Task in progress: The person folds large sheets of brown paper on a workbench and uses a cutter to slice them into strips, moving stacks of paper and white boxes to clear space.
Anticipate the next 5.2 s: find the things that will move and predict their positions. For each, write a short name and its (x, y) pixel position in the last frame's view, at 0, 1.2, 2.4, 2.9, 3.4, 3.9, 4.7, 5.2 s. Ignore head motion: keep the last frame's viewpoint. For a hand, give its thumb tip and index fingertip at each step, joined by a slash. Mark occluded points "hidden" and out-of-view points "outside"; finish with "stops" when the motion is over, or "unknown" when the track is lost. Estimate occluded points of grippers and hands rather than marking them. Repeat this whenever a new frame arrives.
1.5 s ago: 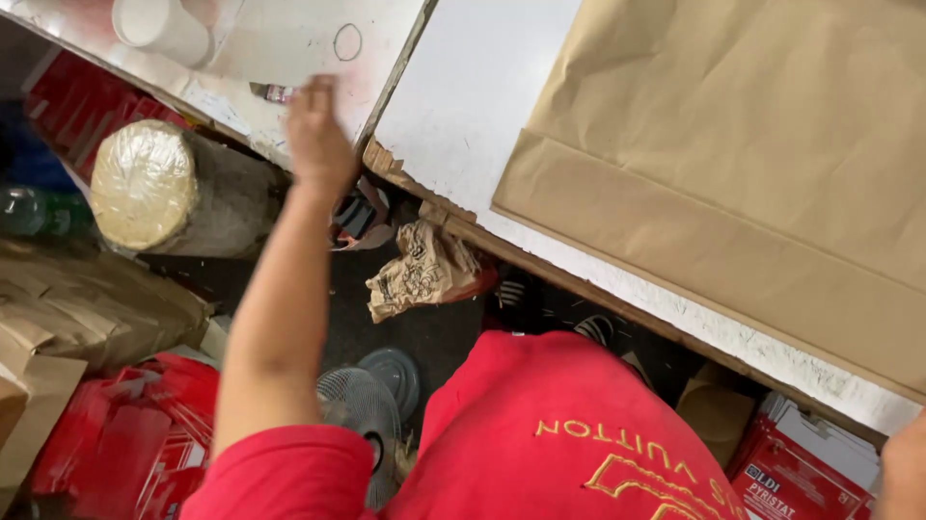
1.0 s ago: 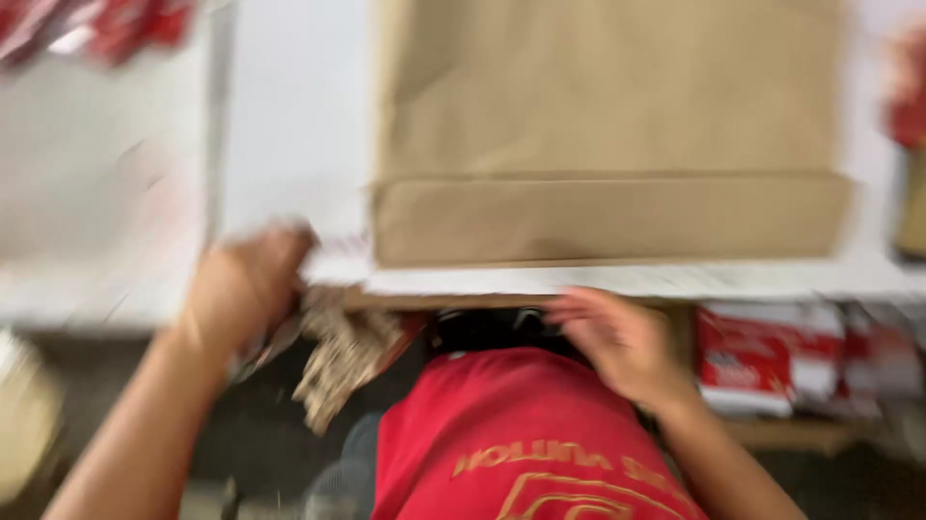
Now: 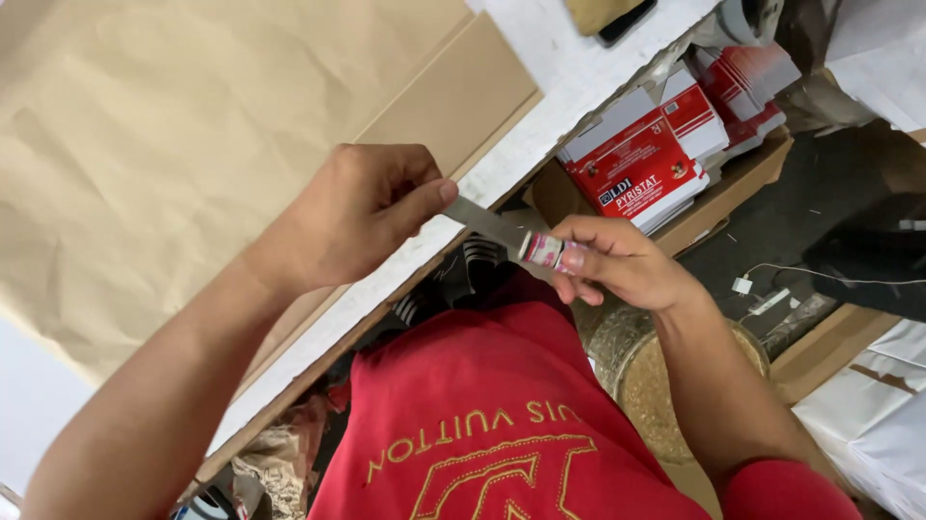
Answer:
cutter with pink and white wrapped handle: (527, 243) (574, 115) (588, 135) (570, 158) (485, 231) (455, 233) (445, 246) (401, 283)
large folded brown paper sheet: (217, 159) (345, 148) (318, 175) (309, 186) (285, 218) (230, 235) (227, 249) (247, 234)
left hand: (448, 195)/(419, 218) (511, 214)/(522, 187) (507, 140)/(522, 98) (505, 137)/(520, 95) (465, 179)/(475, 124) (327, 325)/(330, 277) (323, 305)/(330, 256) (330, 301)/(335, 252)
right hand: (566, 257)/(541, 260) (587, 122)/(581, 139) (589, 143)/(603, 153) (570, 166)/(588, 180) (479, 238)/(501, 240) (467, 235)/(482, 238) (456, 242)/(469, 249) (414, 285)/(436, 287)

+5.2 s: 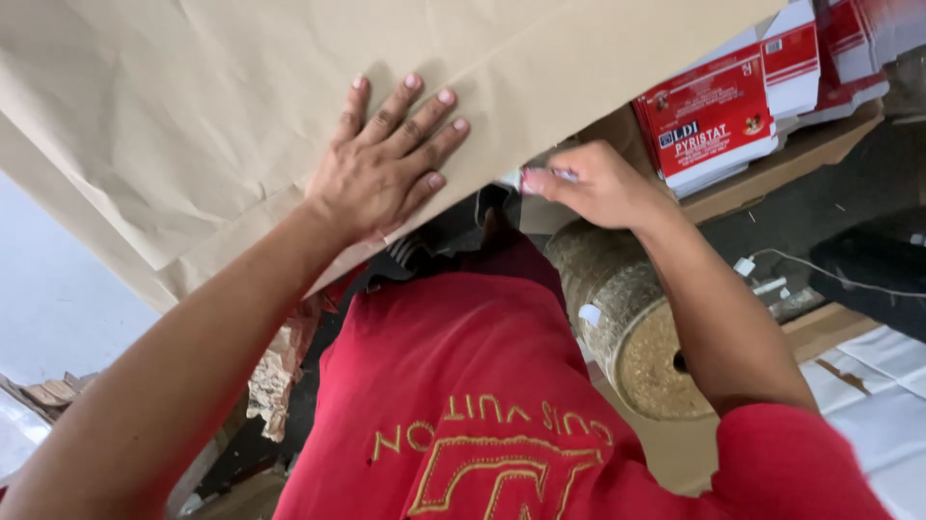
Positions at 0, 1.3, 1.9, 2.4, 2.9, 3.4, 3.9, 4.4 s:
cutter with pink and white wrapped handle: (530, 179) (411, 251) (400, 233) (360, 258) (326, 290) (381, 334) (550, 119) (116, 296)
large folded brown paper sheet: (347, 72) (303, 107) (327, 146) (346, 152) (353, 146) (336, 112) (304, 118) (304, 118)
brown paper strip: hidden hidden hidden hidden hidden (418, 164) outside outside
left hand: (443, 180)/(464, 123) (442, 169)/(464, 110) (311, 255)/(318, 187) (295, 248)/(308, 187) (300, 246)/(309, 184) (307, 286)/(272, 205) (15, 461)/(7, 461) (27, 466)/outside
right hand: (534, 186)/(548, 195) (389, 265)/(426, 270) (377, 254)/(403, 267) (337, 286)/(361, 286) (281, 323)/(304, 315) (383, 344)/(404, 339) (574, 154)/(569, 128) (124, 348)/(112, 312)

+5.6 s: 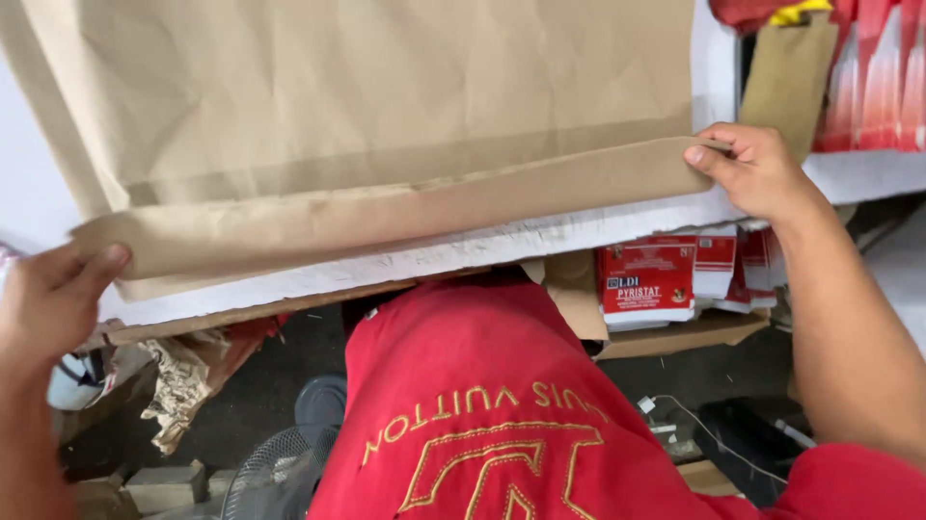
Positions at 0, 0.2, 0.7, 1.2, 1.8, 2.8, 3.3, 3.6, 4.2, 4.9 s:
cutter with pink and white wrapped handle: (4, 257) (4, 257) (4, 257) (4, 257) (4, 257) (4, 257) (4, 257) (4, 257) (4, 257) (532, 284)
large folded brown paper sheet: (405, 130) (403, 114) (434, 90) (445, 63) (472, 50) (470, 131) (350, 149) (440, 141) (438, 159) (438, 159)
left hand: (120, 255)/(121, 256) (144, 213)/(122, 202) (431, 169)/(415, 167) (451, 154)/(435, 154) (453, 148)/(438, 146) (462, 159)/(462, 141) (489, 146)/(495, 139) (513, 154)/(517, 152) (500, 182)/(496, 148) (491, 302)/(494, 270)
right hand: (689, 153)/(684, 152) (681, 146)/(679, 150) (699, 161)/(725, 128) (484, 201)/(506, 157) (490, 196)/(508, 154) (468, 278)/(522, 212) (211, 353)/(191, 272) (457, 303)/(463, 243) unknown

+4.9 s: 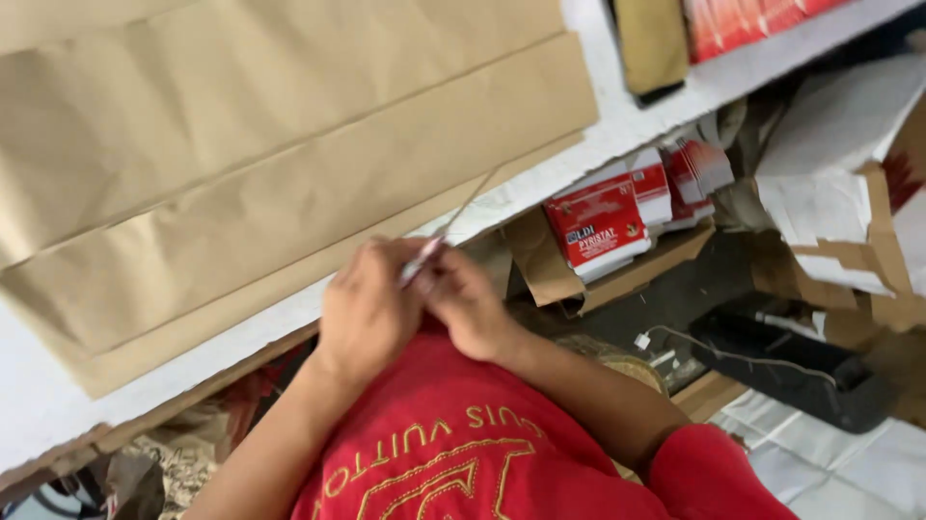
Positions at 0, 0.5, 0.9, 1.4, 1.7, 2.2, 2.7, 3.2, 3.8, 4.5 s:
cutter with pink and white wrapped handle: (435, 246) (665, 134) (630, 139) (629, 153) (633, 152) (620, 172) (585, 184) stops
large folded brown paper sheet: (289, 152) (376, 115) (552, 71) (529, 68) (524, 78) (520, 69) (524, 79) (521, 76) (505, 75) (477, 88)
left hand: (409, 271)/(400, 246) (504, 115)/(460, 47) (560, 202)/(571, 180) (584, 131)/(609, 99) (596, 131)/(615, 98) (605, 124)/(621, 92) (603, 122)/(620, 90) (602, 118)/(620, 88) (576, 116)/(566, 45) (542, 146)/(546, 97)
right hand: (430, 278)/(413, 244) (670, 161)/(658, 152) (655, 131)/(641, 134) (639, 153)/(630, 149) (647, 150)/(634, 150) (632, 172)/(618, 173) (611, 182)/(597, 185) (599, 184)/(591, 191) (591, 175)/(579, 179) (593, 187)/(587, 194)

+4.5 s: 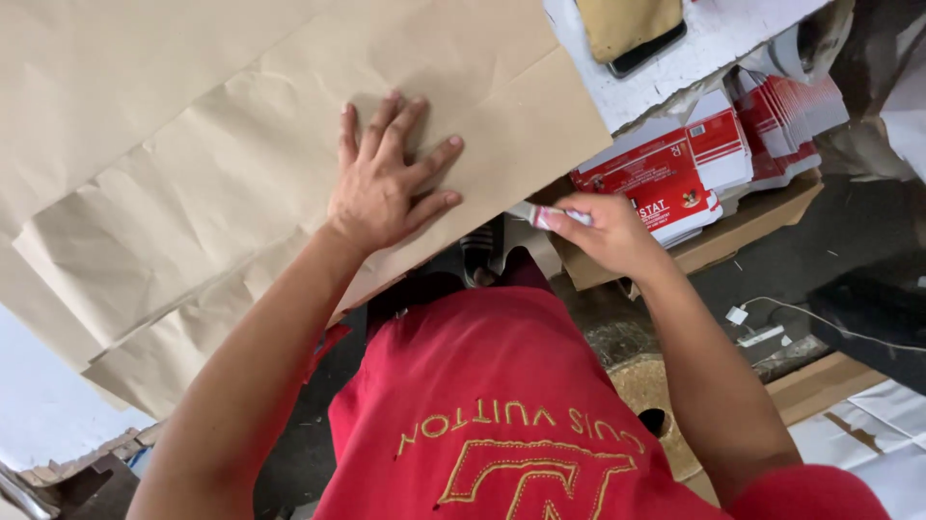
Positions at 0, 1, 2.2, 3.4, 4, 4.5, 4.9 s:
cutter with pink and white wrapped handle: (543, 215) (476, 260) (427, 270) (400, 285) (371, 307) (322, 322) (297, 356)
large folded brown paper sheet: (318, 195) (313, 184) (218, 259) (241, 265) (215, 271) (225, 284) (221, 274)
left hand: (458, 200)/(457, 142) (453, 191)/(453, 134) (347, 289)/(369, 240) (314, 307)/(337, 260) (302, 298)/(323, 252) stops
right hand: (551, 219)/(552, 221) (475, 258)/(480, 261) (425, 284)/(426, 278) (389, 295)/(392, 287) (366, 314)/(374, 310) (318, 344)/(328, 339) (279, 367)/(298, 358)

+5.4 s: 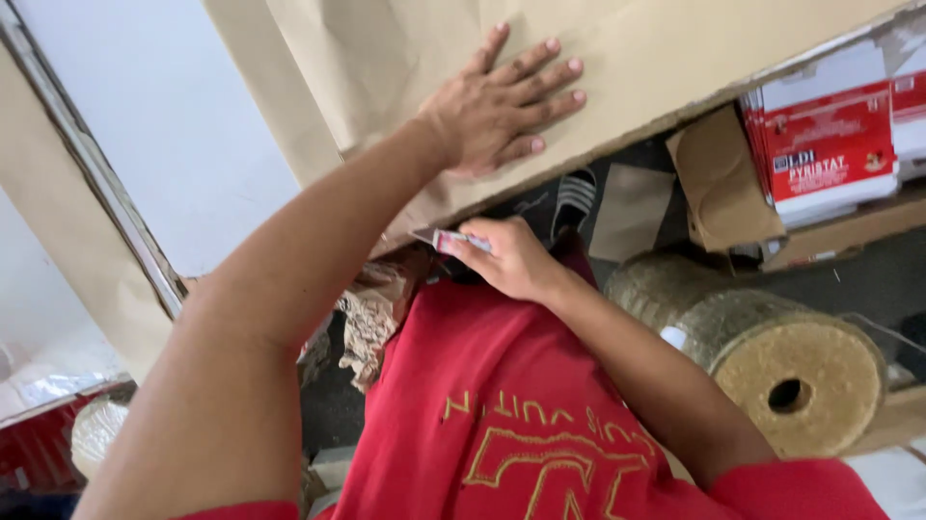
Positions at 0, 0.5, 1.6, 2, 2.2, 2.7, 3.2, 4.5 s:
cutter with pink and white wrapped handle: (451, 240) (437, 240) (666, 222) (889, 67) outside outside outside hidden
large folded brown paper sheet: (579, 72) (576, 65) (510, 8) (510, 8) (510, 8) outside (586, 51) (551, 59)
right hand: (448, 243)/(458, 243) (434, 244)/(443, 244) (687, 245)/(680, 252) (901, 95)/(910, 78) outside (845, 28)/outside outside outside

